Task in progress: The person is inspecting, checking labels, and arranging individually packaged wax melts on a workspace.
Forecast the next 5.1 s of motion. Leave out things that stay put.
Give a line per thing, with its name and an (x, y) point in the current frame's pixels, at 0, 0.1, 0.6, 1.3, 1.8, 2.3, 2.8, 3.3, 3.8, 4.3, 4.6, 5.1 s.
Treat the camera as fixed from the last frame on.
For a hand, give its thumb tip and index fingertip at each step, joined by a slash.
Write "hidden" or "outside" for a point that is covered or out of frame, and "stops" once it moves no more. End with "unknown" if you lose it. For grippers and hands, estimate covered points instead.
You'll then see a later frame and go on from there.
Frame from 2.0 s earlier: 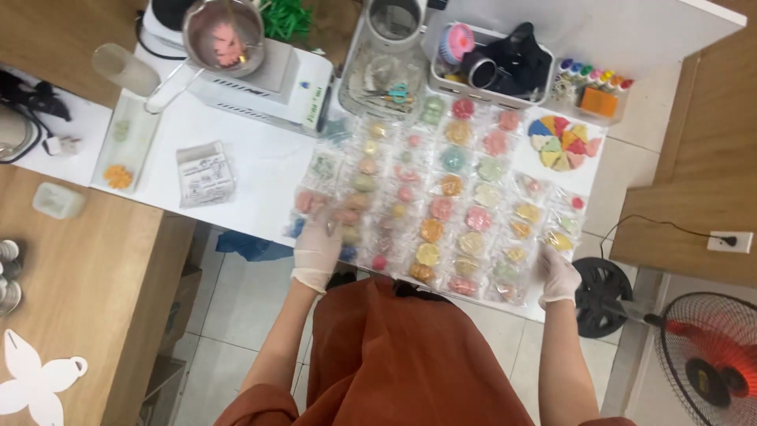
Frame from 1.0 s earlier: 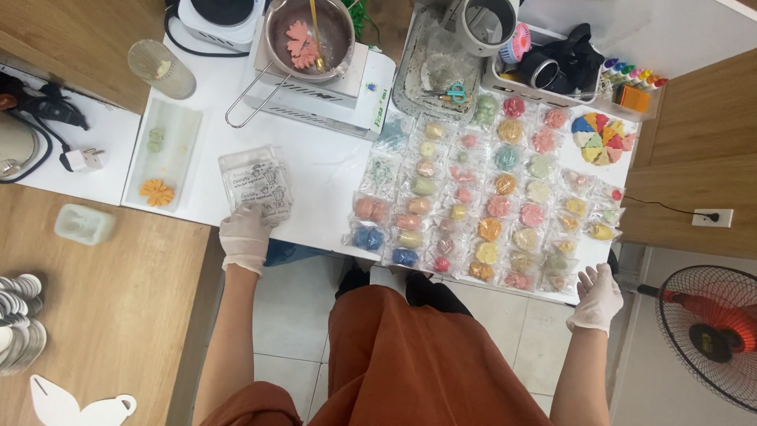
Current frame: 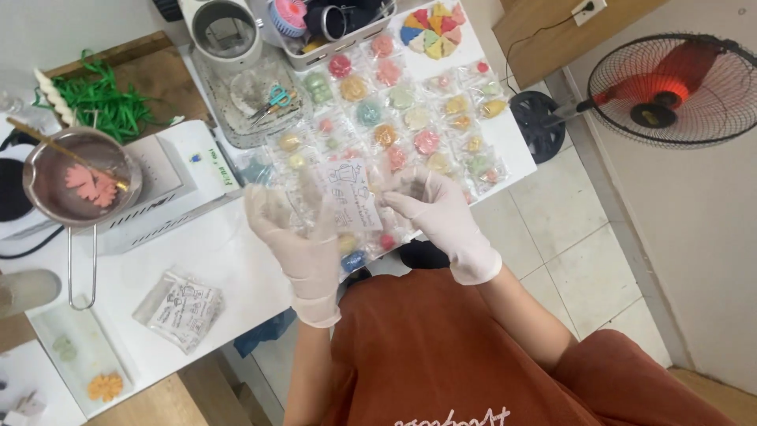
clear printed plastic bag: (349, 196) (383, 183) (484, 136) (510, 125) (526, 117) (492, 127) (439, 150) (427, 148) (424, 150) (427, 150) (433, 141) (461, 139)
left hand: (319, 202)/(271, 188) (369, 197)/(310, 171) (444, 173)/(425, 148) (471, 157)/(434, 140) (479, 141)/(465, 110) (456, 150)/(432, 118) (416, 168)/(379, 138) (414, 163)/(382, 130) (407, 164)/(384, 131) (409, 160)/(369, 136) (433, 152)/(370, 138) (407, 118)/(410, 122)
right hand: (390, 199)/(389, 191) (406, 195)/(407, 187) (461, 174)/(463, 167) (512, 159)/(511, 148) (495, 144)/(497, 130) (465, 152)/(463, 136) (427, 162)/(427, 152) (417, 163)/(419, 153) (414, 164)/(415, 156) (416, 160)/(416, 153) (422, 141)/(426, 133) (445, 134)/(447, 128)

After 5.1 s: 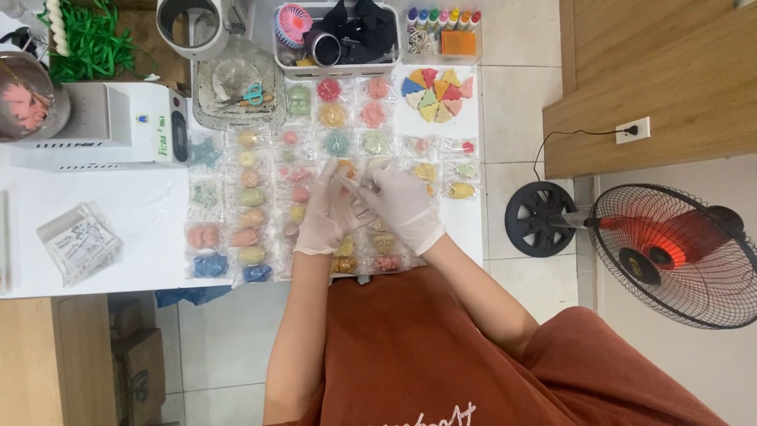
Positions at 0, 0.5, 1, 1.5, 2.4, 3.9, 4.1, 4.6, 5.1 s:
clear printed plastic bag: (352, 204) (365, 195) (340, 202) (338, 192) (327, 159) (309, 172) (309, 178) (315, 180) (317, 182)
pink tree-shaped wax melt: (466, 89) (466, 89) (466, 89) (469, 94) (367, 202) (351, 194) (345, 199) (347, 195) (353, 197)
left hand: (328, 163)/(351, 164) (354, 167)/(361, 164) (324, 171)/(336, 167) (309, 167)/(331, 164) (280, 140)/(284, 106) (262, 155)/(273, 114) (337, 178)/(278, 138) (275, 164)/(300, 141) (281, 165)/(299, 150)
right hand: (360, 191)/(365, 185) (361, 188)/(384, 180) (450, 129)/(457, 113) (468, 108)/(473, 79) (374, 225)/(363, 174) (363, 209)/(353, 177) (360, 219)/(350, 185) (366, 216)/(358, 187) (357, 226)/(353, 181)

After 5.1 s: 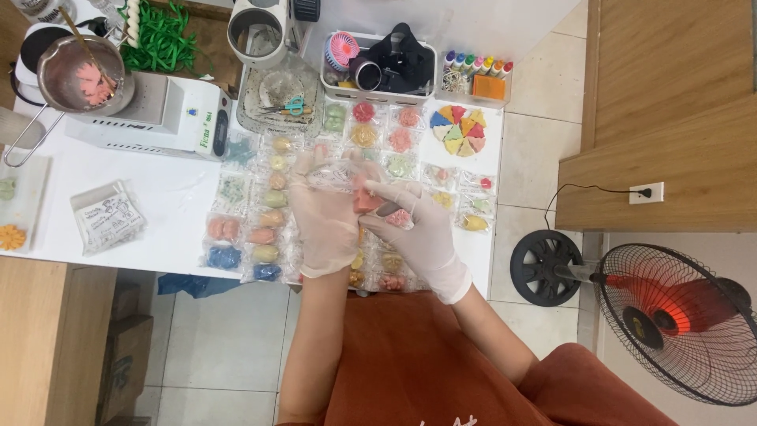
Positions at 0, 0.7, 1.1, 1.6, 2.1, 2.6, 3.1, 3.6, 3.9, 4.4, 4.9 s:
clear printed plastic bag: (335, 181) (314, 177) (315, 177) (354, 181) (359, 212) (347, 211) (376, 216) (376, 204) (383, 206) (390, 237) (301, 239)
pink tree-shaped wax melt: (365, 198) (367, 198) (361, 198) (368, 183) (338, 198) (317, 195) hidden hidden hidden hidden hidden
left hand: (305, 160)/(323, 150) (296, 167)/(256, 115) (308, 176)/(265, 107) (303, 168)/(321, 117) (318, 199)/(337, 194) (316, 195)/(326, 191) (338, 210)/(371, 191) (349, 204)/(351, 190) (347, 196)/(345, 185) (376, 223)/(373, 202) (300, 244)/(301, 223)
right hand: (364, 226)/(368, 183) (375, 218)/(377, 188) (367, 227)/(372, 190) (376, 210)/(387, 196) (352, 222)/(350, 203) (391, 215)/(387, 196) (397, 214)/(401, 203) (401, 185)/(408, 185) (414, 181)/(416, 177) (388, 215)/(387, 196) (308, 228)/(300, 217)

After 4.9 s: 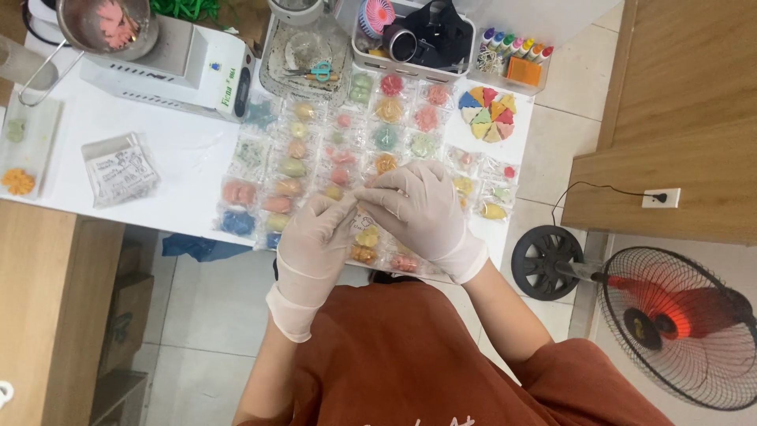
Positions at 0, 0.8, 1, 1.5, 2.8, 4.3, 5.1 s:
clear printed plastic bag: (357, 213) outside outside outside (236, 189) (413, 215) (375, 195)
left hand: (353, 219)/(356, 197) outside outside outside (192, 176)/(200, 159) (391, 200)/(389, 176) (363, 197)/(370, 195)
right hand: (365, 203)/(362, 190) (210, 139)/(216, 147) (201, 145)/(213, 152) (207, 135)/(226, 134) (286, 175)/(279, 167) (428, 219)/(416, 201) (390, 197)/(383, 187)

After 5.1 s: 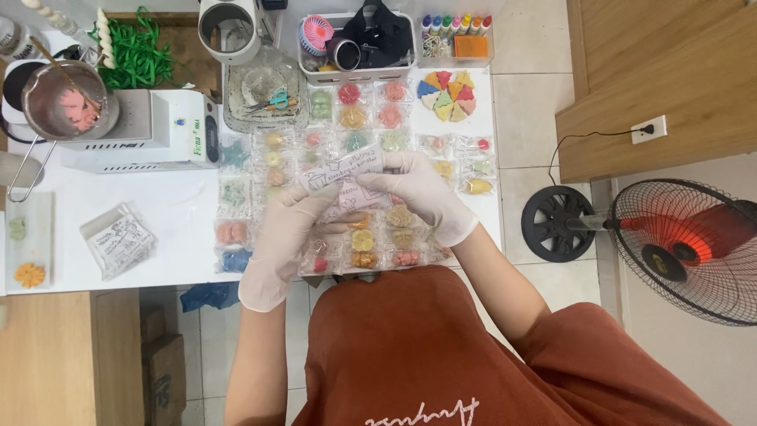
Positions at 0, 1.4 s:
clear printed plastic bag: (349, 185) (402, 232)
left hand: (335, 189)/(343, 186) (394, 230)/(392, 210)
right hand: (364, 183)/(356, 175) (412, 223)/(407, 221)

